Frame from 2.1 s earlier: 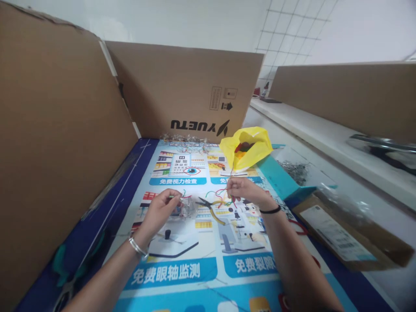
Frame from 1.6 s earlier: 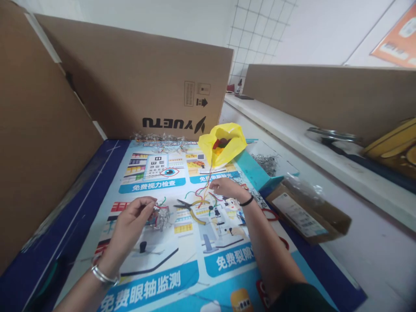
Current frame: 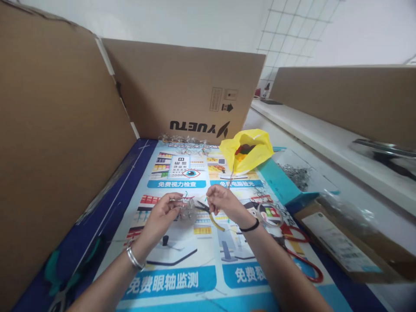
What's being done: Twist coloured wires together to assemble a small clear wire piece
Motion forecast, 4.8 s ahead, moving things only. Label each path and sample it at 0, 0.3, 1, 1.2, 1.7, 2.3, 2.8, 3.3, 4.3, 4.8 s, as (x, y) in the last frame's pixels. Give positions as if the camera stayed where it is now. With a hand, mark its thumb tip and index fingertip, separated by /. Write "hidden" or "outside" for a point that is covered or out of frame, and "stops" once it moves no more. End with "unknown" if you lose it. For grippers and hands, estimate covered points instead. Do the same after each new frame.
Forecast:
left hand: (182, 207)/(182, 197) (182, 205)/(182, 200) (187, 212)/(189, 207) (186, 210)/(190, 211) (187, 214)/(192, 216) (182, 207)/(184, 210) (182, 209)/(182, 201) (178, 205)/(179, 203) (183, 209)/(183, 208) (188, 212)/(191, 209)
right hand: (210, 200)/(209, 196) (202, 204)/(200, 205) (196, 207)/(198, 211) (195, 208)/(196, 213) (194, 210)/(194, 211) (196, 207)/(198, 205) (198, 208)/(197, 206) (203, 203)/(204, 202) (199, 202)/(201, 206) (199, 204)/(198, 208)

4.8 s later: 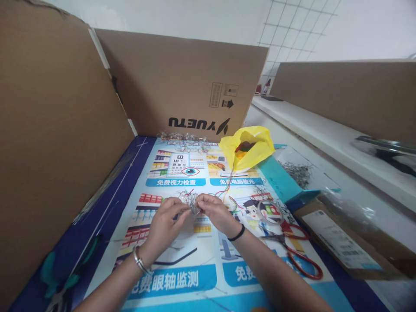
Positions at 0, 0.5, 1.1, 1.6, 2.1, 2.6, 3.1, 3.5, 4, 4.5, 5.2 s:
left hand: (187, 211)/(190, 208) (182, 207)/(185, 207) (181, 208)/(185, 207) (182, 212)/(187, 209) (180, 210)/(185, 208) (183, 214)/(189, 213) stops
right hand: (199, 203)/(198, 207) (203, 195)/(202, 200) (196, 203)/(197, 207) (197, 204)/(197, 206) (198, 204)/(199, 204) (199, 208)/(201, 195) (200, 209)/(202, 201) (204, 207)/(204, 196) (201, 211)/(200, 194) (199, 209)/(200, 202) (199, 212)/(201, 201)

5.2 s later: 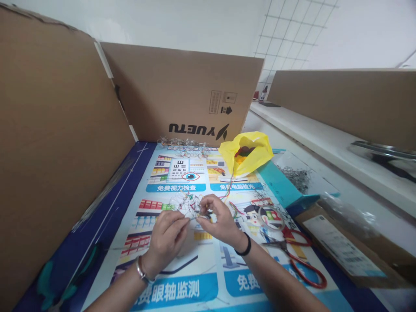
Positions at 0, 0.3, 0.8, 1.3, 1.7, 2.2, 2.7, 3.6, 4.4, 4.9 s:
clear wire piece with coloured wires: (190, 206) (194, 209) (191, 209) (188, 214) (187, 212) (186, 208) (185, 208) (187, 211) (191, 213) (191, 216)
left hand: (184, 223)/(190, 221) (182, 221)/(189, 216) (179, 216)/(185, 211) (179, 215)/(184, 210) (175, 209)/(179, 205) (172, 206)/(175, 202) (169, 204)/(172, 200) (173, 208)/(177, 202) (178, 220)/(189, 212) (180, 220)/(189, 212)
right hand: (200, 218)/(201, 207) (202, 214)/(204, 204) (204, 212)/(200, 204) (197, 220)/(190, 212) (196, 216)/(193, 214) (202, 207)/(200, 207) (202, 208)/(200, 207) (200, 208)/(201, 207) (201, 213)/(198, 205) (199, 219)/(193, 210)

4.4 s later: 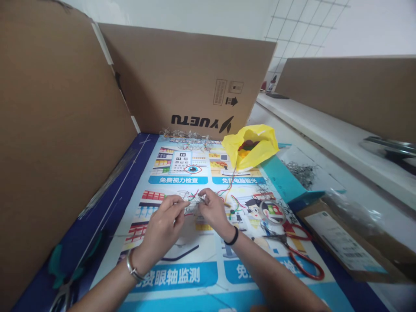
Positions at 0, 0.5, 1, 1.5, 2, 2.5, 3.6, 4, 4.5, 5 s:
left hand: (180, 211)/(190, 204) (182, 211)/(191, 204) (176, 207)/(185, 200) (176, 206)/(184, 199) (173, 206)/(182, 199) (167, 201)/(176, 195) (165, 203)/(176, 193) (165, 205)/(176, 195) (163, 207)/(175, 196) (161, 206)/(166, 205)
right hand: (203, 205)/(199, 198) (200, 211)/(194, 202) (198, 205)/(195, 198) (201, 201)/(197, 197) (202, 202)/(202, 194) (205, 199)/(204, 194) (197, 214)/(189, 215) stops

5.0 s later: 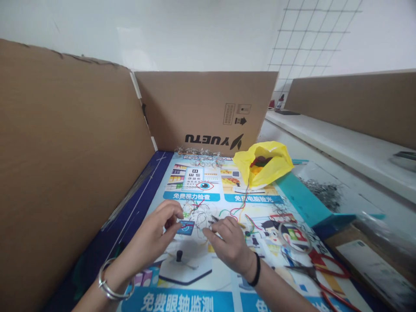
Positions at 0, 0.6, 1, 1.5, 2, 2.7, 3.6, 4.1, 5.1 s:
left hand: (177, 222)/(182, 221) (179, 221)/(183, 215) (180, 223)/(185, 214) (178, 224)/(186, 213) (179, 225)/(186, 217) (179, 224)/(186, 215) (180, 224)/(183, 213) (186, 225)/(189, 217) (193, 248)/(201, 238)
right hand: (211, 232)/(204, 232) (211, 233)/(204, 232) (211, 231)/(205, 231) (211, 231)/(205, 231) (211, 231)/(205, 231) (211, 231)/(205, 231) (211, 231)/(205, 231) (210, 232)/(205, 231) (214, 225)/(213, 229)

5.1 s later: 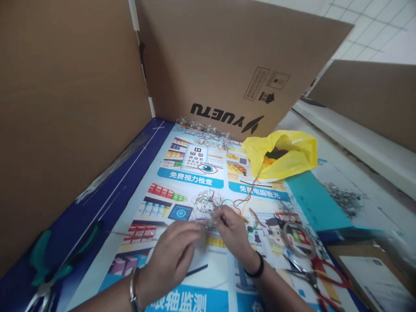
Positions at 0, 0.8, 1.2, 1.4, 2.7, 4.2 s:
clear wire piece with coloured wires: (206, 206) (201, 220) (199, 216) (199, 215) (200, 214) (202, 220)
left hand: (190, 242)/(203, 234) (189, 221)/(187, 225) (186, 216)/(184, 220) (186, 215)/(185, 219) (186, 212)/(181, 209) (190, 224)/(188, 219)
right hand: (217, 217)/(214, 221) (219, 225)/(217, 230) (223, 223)/(219, 227) (223, 224)/(219, 227) (220, 226)/(214, 229) (221, 225)/(212, 226)

